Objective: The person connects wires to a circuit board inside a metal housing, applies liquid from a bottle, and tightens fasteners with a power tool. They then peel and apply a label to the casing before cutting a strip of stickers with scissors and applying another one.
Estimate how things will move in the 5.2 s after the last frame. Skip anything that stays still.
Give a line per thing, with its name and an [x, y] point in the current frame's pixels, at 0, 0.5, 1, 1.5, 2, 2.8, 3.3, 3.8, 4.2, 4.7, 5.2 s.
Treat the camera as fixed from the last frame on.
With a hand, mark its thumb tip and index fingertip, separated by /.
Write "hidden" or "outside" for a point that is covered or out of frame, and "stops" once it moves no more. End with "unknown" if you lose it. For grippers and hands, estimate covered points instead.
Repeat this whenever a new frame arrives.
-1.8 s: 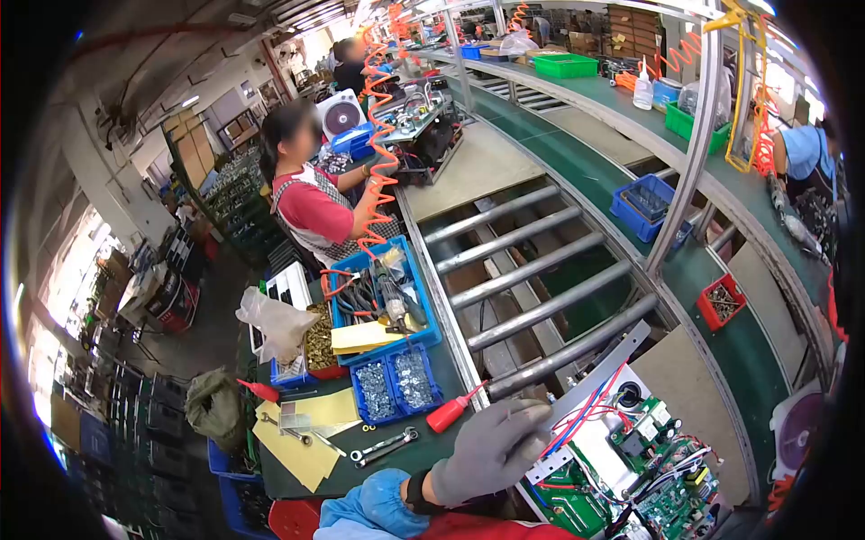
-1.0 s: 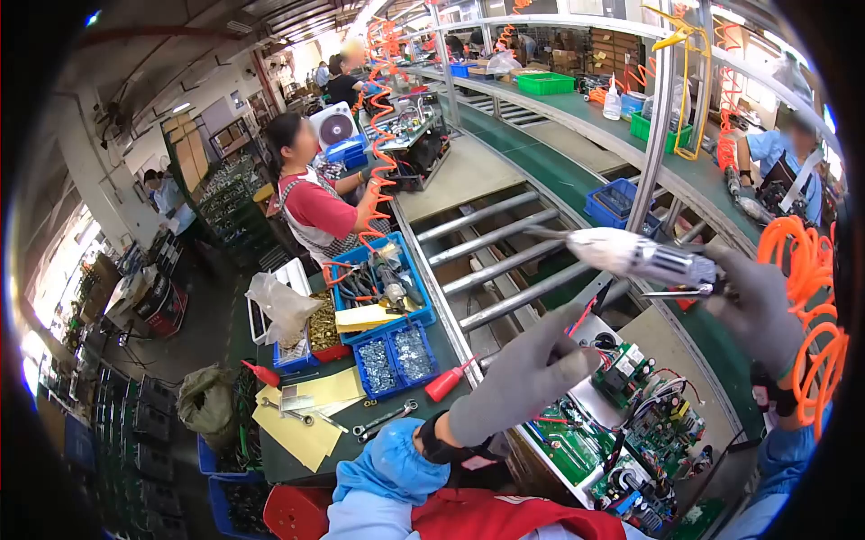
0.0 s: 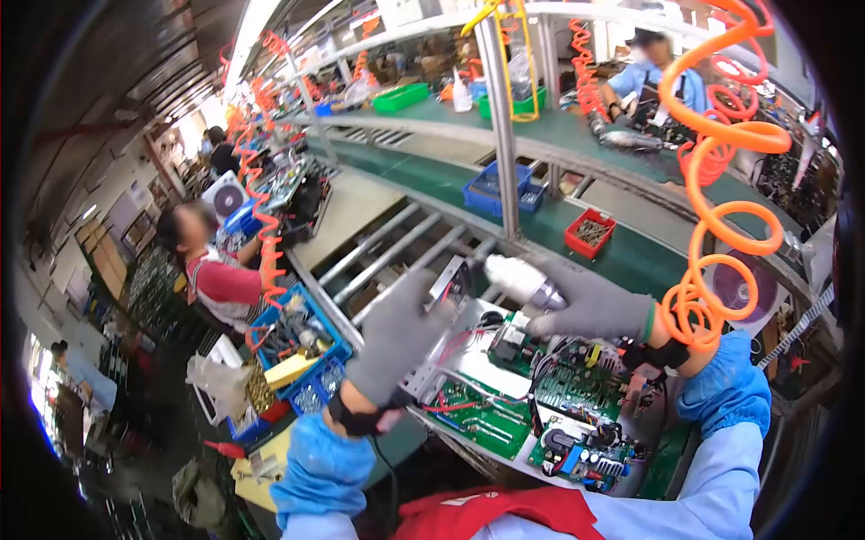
silver pneumatic screwdriver: [527, 285] [521, 306] [514, 305] [516, 307] [516, 310] [510, 314] [507, 321] [504, 319] [510, 318] [725, 255] [748, 222]
left hand: [452, 309]/[433, 283] [457, 308]/[432, 295] [458, 300]/[436, 294] [459, 301]/[434, 288] [455, 307]/[431, 291] [457, 308]/[432, 290] [436, 314]/[426, 292] [436, 314]/[428, 295] [443, 322]/[426, 297] [435, 345]/[428, 306] [437, 340]/[427, 312]
right hand: [534, 327]/[531, 257] [535, 342]/[529, 282] [530, 339]/[525, 283] [535, 338]/[525, 283] [533, 344]/[523, 287] [533, 349]/[519, 290] [534, 355]/[516, 298] [531, 352]/[514, 297] [546, 347]/[518, 295] [737, 297]/[736, 239] [747, 227]/[749, 227]

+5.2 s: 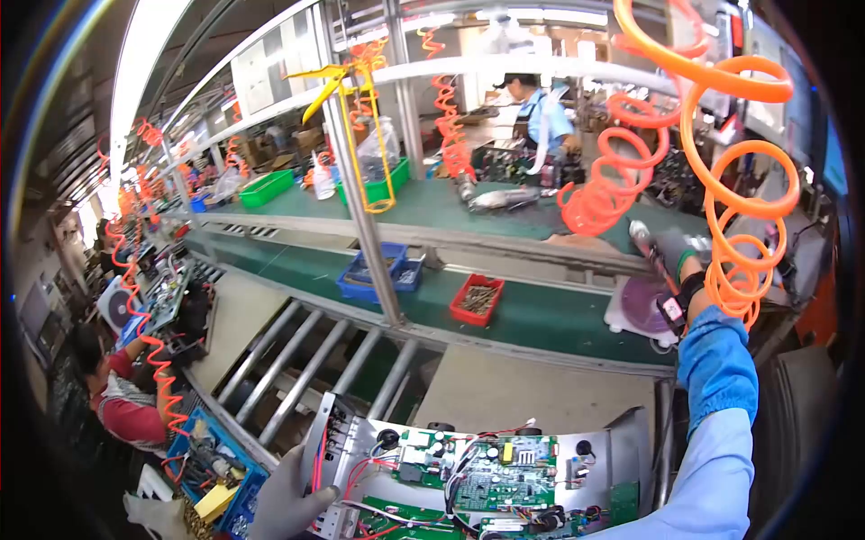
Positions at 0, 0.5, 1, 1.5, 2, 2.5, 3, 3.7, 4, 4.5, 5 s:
metal housing with circuit boards: [476, 486] [473, 491] [453, 498] stops
red squeeze bottle with long nozzle: [310, 533] [310, 533] [310, 533] [319, 522] outside [394, 532] [387, 498] [389, 488] [397, 500] [390, 503] [390, 514]
left hand: [332, 489]/[314, 459] [321, 486]/[306, 453] outside [335, 530]/[323, 528] outside [380, 529]/[406, 524] [368, 497]/[394, 492] [368, 484]/[394, 483] [375, 498]/[405, 489] [368, 501]/[396, 493] [369, 510]/[402, 502]
right hand: [648, 252]/[651, 250] [578, 340]/[569, 326] outside outside outside [378, 519]/[404, 527] [371, 476]/[393, 488] [373, 471]/[388, 478] [377, 485]/[399, 485] [367, 489]/[393, 485] [366, 504]/[388, 494]

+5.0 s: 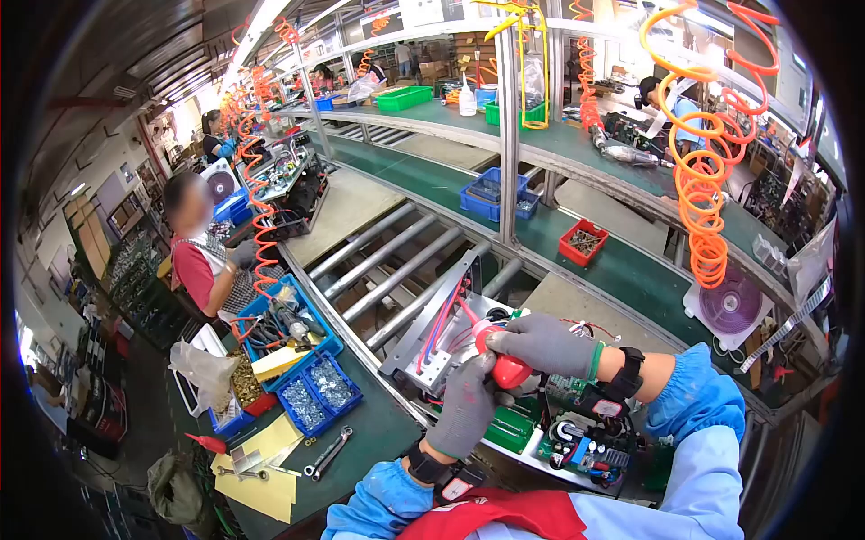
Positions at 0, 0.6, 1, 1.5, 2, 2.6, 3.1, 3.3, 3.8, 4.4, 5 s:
metal housing with circuit boards: [531, 394] [531, 394] [531, 394] [525, 376] [534, 381] [524, 393] [531, 389] [532, 387] [525, 384] stops
red squeeze bottle with long nozzle: [503, 360] [509, 393] [329, 392] [350, 402] [364, 408] stops
left hand: [484, 353]/[512, 356] [500, 388]/[517, 379] [338, 395]/[324, 382] [368, 370]/[361, 367] [468, 339]/[432, 324] [468, 323]/[445, 299] [474, 329]/[450, 299] [470, 325]/[451, 295] [464, 317]/[450, 303] stops
right hand: [491, 339]/[499, 348] [498, 378]/[524, 389] [509, 330]/[507, 337] [476, 262]/[485, 270] [469, 253]/[463, 269] [450, 293]/[447, 273] [461, 286]/[455, 269] [463, 278]/[463, 268] [471, 275]/[475, 270] [472, 279]/[477, 275] [459, 291]/[479, 269]

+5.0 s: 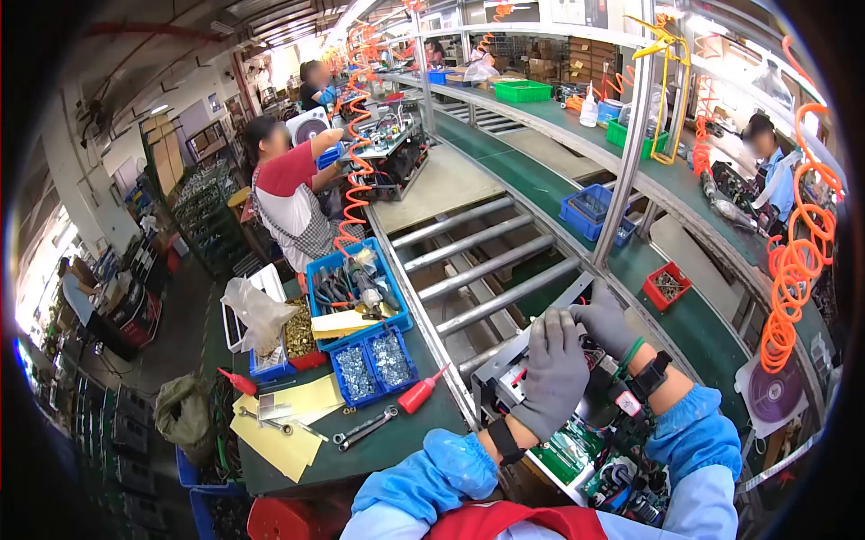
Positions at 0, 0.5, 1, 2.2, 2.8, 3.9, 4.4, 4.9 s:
metal housing with circuit boards: [588, 418] [598, 420] [622, 432] [658, 418] [630, 430] [717, 465] [695, 451] [688, 435]
red squeeze bottle with long nozzle: [418, 394] [418, 394] [418, 394] hidden [425, 387] [756, 439] [727, 430] [712, 412]
left hand: [574, 342]/[564, 319] [476, 335]/[477, 330] [585, 298]/[597, 286] [489, 335]/[497, 344] [430, 402]/[414, 387] [594, 468]/[604, 428] [562, 434]/[554, 403] [569, 435]/[559, 405]
right hand: [565, 311]/[586, 292] [588, 325]/[604, 293] [696, 524]/[722, 516] [760, 449]/[767, 438] [758, 462]/[763, 455] [755, 452]/[756, 429] [718, 435]/[733, 417] [709, 417]/[719, 405]

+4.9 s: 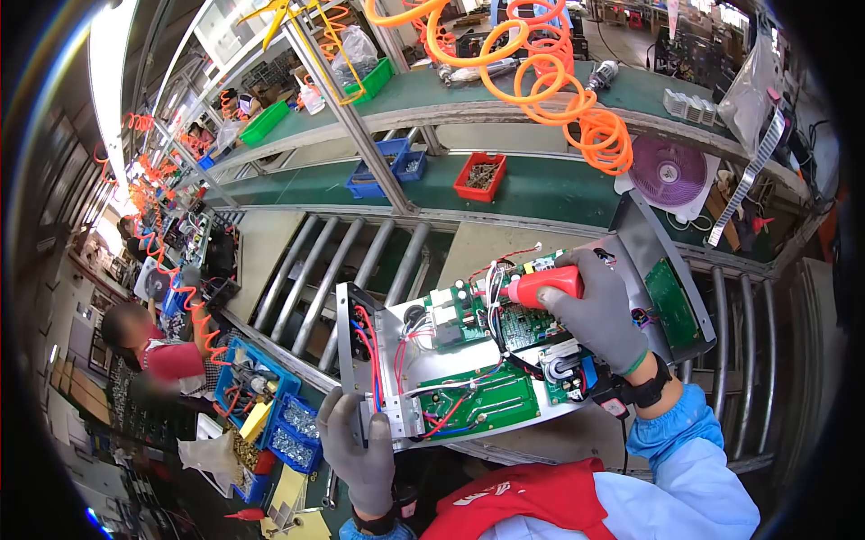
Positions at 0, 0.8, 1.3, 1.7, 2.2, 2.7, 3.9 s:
metal housing with circuit boards: [507, 344] [505, 343] [506, 343] [504, 346] [429, 347] [405, 344] [387, 354]
red squeeze bottle with long nozzle: [545, 286] [539, 286] [537, 288] [532, 290] [525, 290] [611, 290] [439, 309]
left hand: [380, 419]/[353, 398] [380, 420]/[352, 399] [380, 421]/[353, 400] [380, 423]/[353, 401] [387, 430]/[359, 410] [371, 435]/[361, 417] [374, 436]/[361, 419]
right hand: [545, 294]/[558, 267] [542, 295]/[557, 270] [540, 297]/[555, 270] [539, 300]/[555, 272] [546, 277]/[553, 269] [555, 291]/[590, 260] [437, 316]/[421, 290]

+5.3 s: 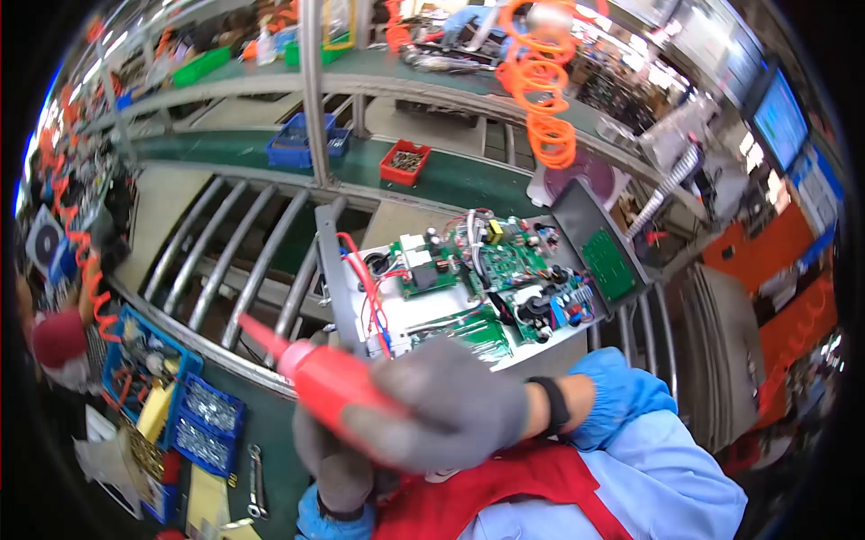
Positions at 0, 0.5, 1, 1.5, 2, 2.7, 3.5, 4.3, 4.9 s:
metal housing with circuit boards: [473, 283] [473, 283] [428, 282] [420, 274] [430, 279] [501, 297] [562, 279] [552, 287] [534, 348]
red squeeze bottle with long nozzle: [338, 389] [530, 281] [453, 312] [446, 295] [450, 320] [266, 391] [259, 419] stops
left hand: [359, 453]/[349, 368] [350, 457]/[312, 402] [405, 406]/[397, 382] [404, 404]/[396, 385] [404, 410]/[398, 386] [281, 387]/[266, 385] [365, 223]/[362, 208] [510, 331]/[492, 341] outside
right hand: [381, 430]/[355, 413] [542, 296]/[566, 235] [474, 324]/[471, 294] [466, 311]/[466, 279] [469, 343]/[465, 314] [489, 425]/[493, 391] [640, 244]/[640, 241] [576, 340]/[572, 339] [393, 490]/[388, 479]

